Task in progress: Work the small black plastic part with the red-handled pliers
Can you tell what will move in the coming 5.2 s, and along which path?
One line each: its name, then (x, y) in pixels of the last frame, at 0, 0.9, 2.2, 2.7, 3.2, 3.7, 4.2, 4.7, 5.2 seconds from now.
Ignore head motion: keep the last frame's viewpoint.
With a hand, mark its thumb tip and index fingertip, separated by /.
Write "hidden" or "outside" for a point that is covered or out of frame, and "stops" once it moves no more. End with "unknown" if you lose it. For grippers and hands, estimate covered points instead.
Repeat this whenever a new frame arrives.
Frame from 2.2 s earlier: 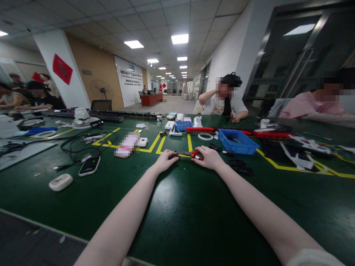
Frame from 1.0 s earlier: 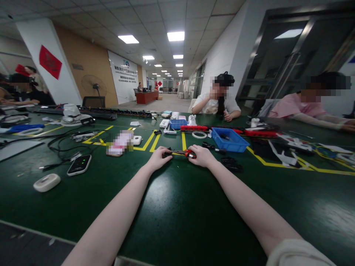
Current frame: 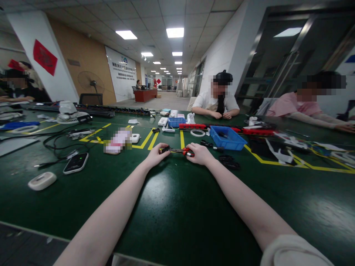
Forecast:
small black plastic part: (164, 149) (166, 152) (166, 152) (166, 152) (166, 152) (167, 152) (167, 153) (168, 155) (169, 160)
left hand: (169, 152)/(168, 146) (169, 155)/(169, 151) (170, 155)/(169, 153) (169, 154)/(169, 152) (168, 155)/(170, 153) (167, 155)/(170, 153) (167, 156)/(170, 154) (169, 158)/(172, 156) (174, 165)/(175, 163)

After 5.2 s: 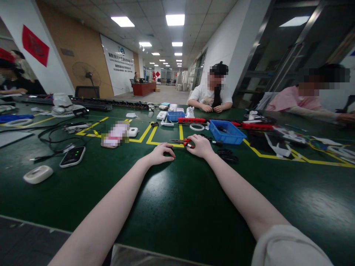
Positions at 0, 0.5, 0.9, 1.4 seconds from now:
small black plastic part: (168, 154) (167, 144) stops
left hand: (173, 159)/(174, 157) (176, 159)/(176, 159) (178, 160)/(181, 161) (179, 158)/(182, 161)

